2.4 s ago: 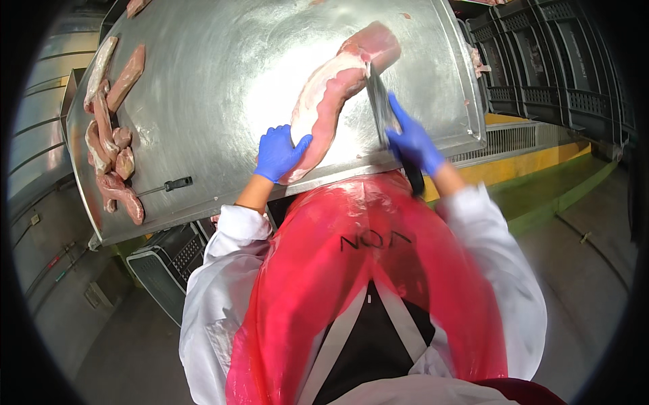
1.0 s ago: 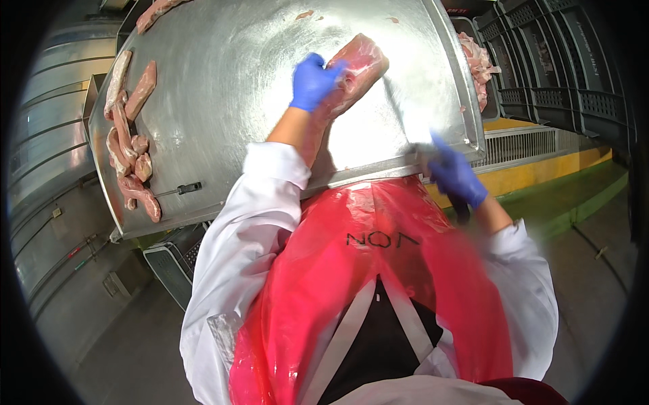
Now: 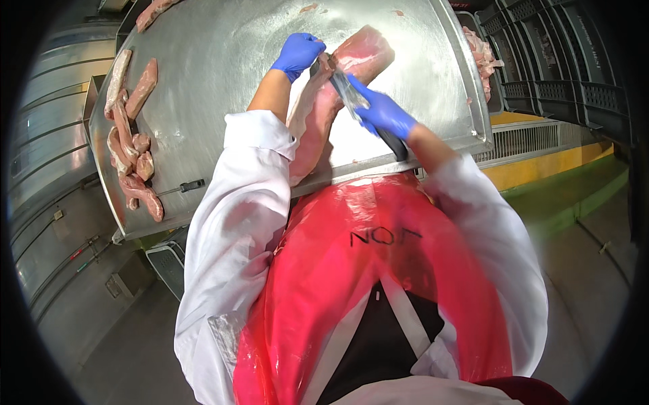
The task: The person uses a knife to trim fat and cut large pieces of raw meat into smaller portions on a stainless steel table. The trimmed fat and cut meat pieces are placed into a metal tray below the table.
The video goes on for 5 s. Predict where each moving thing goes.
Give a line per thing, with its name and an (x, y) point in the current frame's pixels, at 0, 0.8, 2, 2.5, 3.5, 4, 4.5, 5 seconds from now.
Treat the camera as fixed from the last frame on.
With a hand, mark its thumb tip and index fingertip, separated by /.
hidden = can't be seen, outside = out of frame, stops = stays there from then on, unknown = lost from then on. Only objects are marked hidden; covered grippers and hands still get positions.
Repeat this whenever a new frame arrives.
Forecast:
large black-handled knife: (363, 109) (346, 101) (340, 141) (327, 139) (299, 170) (278, 166) (251, 176) (264, 98)
long pink pork loin: (324, 99) (332, 99) (330, 92) (325, 88) (328, 87) (325, 90) (321, 78) (316, 62)
long strip of fat: (323, 65) (307, 62) (255, 95) (226, 122) (186, 198) (178, 220) (160, 186) (139, 130)
left hand: (324, 45)/(322, 49) (303, 32)/(303, 36) (216, 55)/(221, 58) (166, 105)/(171, 103) (111, 210)/(109, 202) (102, 233)/(103, 232) unknown
right hand: (356, 109)/(350, 77) (337, 96)/(323, 71) (341, 143)/(321, 121) (327, 141)/(304, 119) (306, 176)/(288, 154) (288, 172)/(269, 151) (261, 178)/(240, 164) (263, 98)/(261, 86)

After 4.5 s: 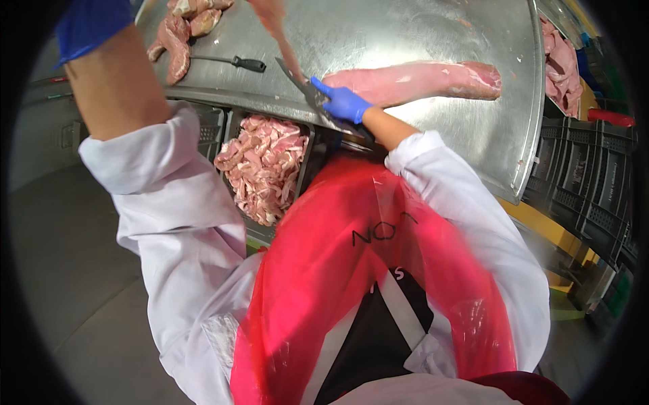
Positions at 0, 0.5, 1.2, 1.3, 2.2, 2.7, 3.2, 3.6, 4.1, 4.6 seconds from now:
large black-handled knife: (316, 97) (372, 47) (412, 45) (417, 48) (354, 78) (374, 83) (365, 71) (432, 93) (499, 173) (521, 217)
long pink pork loin: (418, 65) (439, 55) stops
long strip of fat: (305, 8) outside (346, 39) (325, 40) (329, 67) (342, 79) (323, 80) (299, 78) (273, 74) (537, 46)
right hand: (326, 104)/(314, 80) (375, 46)/(375, 37) (416, 61)/(417, 45) (422, 67)/(424, 52) (373, 84)/(362, 68) (387, 99)/(380, 80) (382, 81)/(374, 63) (447, 107)/(441, 89) (501, 187)/(506, 169) (517, 225)/(523, 213)

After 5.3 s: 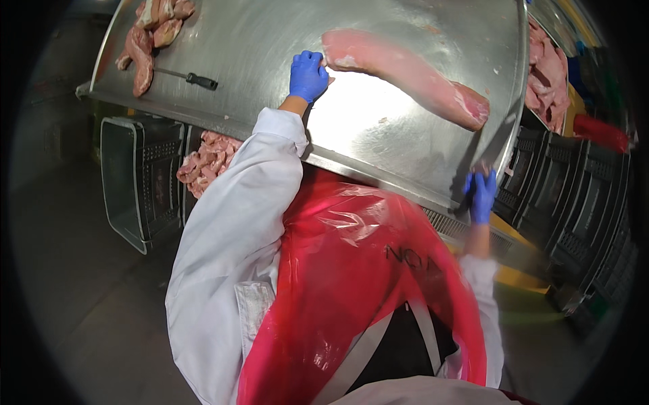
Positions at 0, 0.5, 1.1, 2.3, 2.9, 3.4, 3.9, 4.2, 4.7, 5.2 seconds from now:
large black-handled knife: (477, 170) (464, 105) (485, 108) (467, 115) (464, 146) (434, 109) (407, 146) (375, 131) (337, 129) (278, 136)
long pink pork loin: (408, 73) (408, 73) (402, 80) (420, 105) (406, 100) (402, 101) (398, 99) (383, 93) (418, 98) (439, 103)
long thin strip of meat: hidden hidden hidden (461, 92) (450, 80) (448, 75) (420, 53) (393, 50) (212, 105) (113, 174)
left hand: (328, 72)/(321, 59) (197, 141)/(191, 131) (365, 80)/(367, 58) (464, 94)/(459, 94) (454, 73)/(450, 71) (461, 62)/(459, 60) (441, 18)/(438, 19) outside unknown
right hand: (478, 173)/(482, 164) (468, 95)/(464, 94) (481, 107)/(483, 111) (470, 140)/(474, 109) (467, 152)/(465, 118) (432, 106)/(438, 85) (411, 159)/(413, 123) (379, 139)/(384, 107) (341, 146)/(344, 112) (287, 148)/(276, 120)

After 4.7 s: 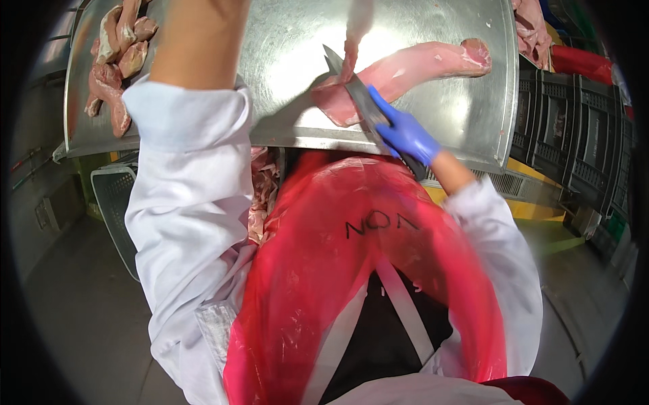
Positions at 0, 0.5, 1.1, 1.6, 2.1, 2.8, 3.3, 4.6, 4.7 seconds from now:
large black-handled knife: (369, 109) (306, 129) (462, 64) (422, 118) (486, 166) (507, 177) (510, 136) (469, 66) (471, 73)
long pink pork loin: (441, 66) (449, 66) (449, 66) (449, 66) (449, 66) (449, 66) (461, 87) (471, 98) (469, 97)
long thin strip of meat: (253, 107) (131, 226) hidden hidden hidden hidden hidden hidden hidden
cut pork loin portion: hidden hidden hidden (349, 25) (403, 50) (519, 45) (519, 45) hidden hidden
right hand: (378, 126)/(371, 91) (320, 140)/(298, 113) (458, 71)/(471, 46) (426, 140)/(433, 110) (475, 190)/(494, 173) (499, 194)/(512, 181) (508, 143)/(522, 126) (473, 80)/(475, 56) (476, 91)/(477, 66)

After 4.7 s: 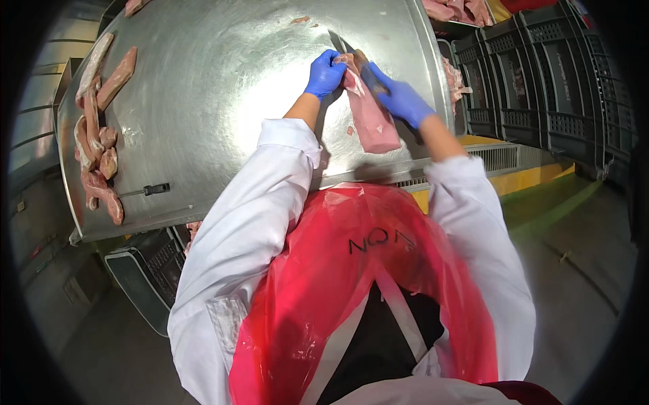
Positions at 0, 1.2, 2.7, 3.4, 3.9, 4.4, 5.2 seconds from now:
large black-handled knife: (371, 79) (338, 94) (309, 111) (324, 139) (430, 155) (437, 146) (475, 173)
long pink pork loin: (369, 109) (337, 117) (337, 117) (337, 117) (337, 117) (351, 118) hidden
short meat trimming: (348, 69) (327, 82) hidden hidden hidden hidden hidden
small scrap of fat: hidden hidden hidden (289, 108) (198, 198) hidden hidden
left hand: (343, 63)/(341, 61) (319, 64)/(319, 62) (188, 221)/(176, 220) (281, 113)/(281, 108) (204, 198)/(197, 196) (342, 129)/(343, 105) outside
right hand: (383, 95)/(375, 67) (348, 117)/(352, 88) (314, 113)/(296, 86) (340, 145)/(320, 119) (429, 174)/(438, 142) (438, 170)/(450, 144) (464, 193)/(482, 175)

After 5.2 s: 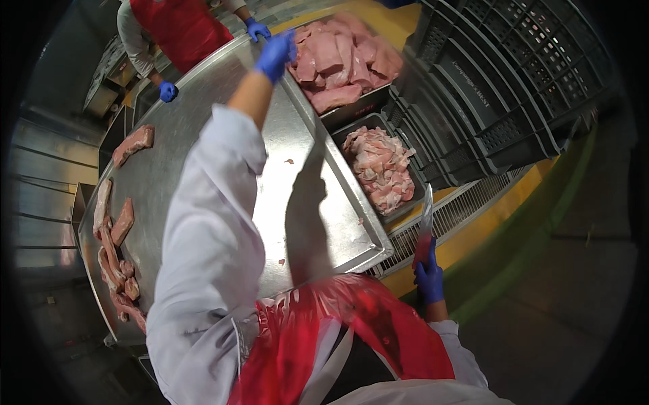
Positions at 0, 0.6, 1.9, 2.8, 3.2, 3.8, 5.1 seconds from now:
large black-handled knife: (424, 241) (319, 197) (272, 213) (325, 207) (333, 200) (346, 199) (304, 195)
pork loin with fat cap: (111, 253) (111, 253) (141, 253) (208, 247) (192, 232) (245, 238) (253, 230)
left hand: (291, 32)/(295, 39) (200, 246)/(194, 243) (136, 264)/(140, 260) (194, 220)/(195, 207) (177, 220)/(188, 201) (227, 224)/(224, 214) (249, 178)/(247, 172)
right hand: (419, 265)/(433, 239) (328, 215)/(320, 188) (270, 223)/(276, 197) (326, 226)/(329, 206) (335, 218)/(336, 202) (342, 217)/(345, 199) (306, 208)/(306, 178)

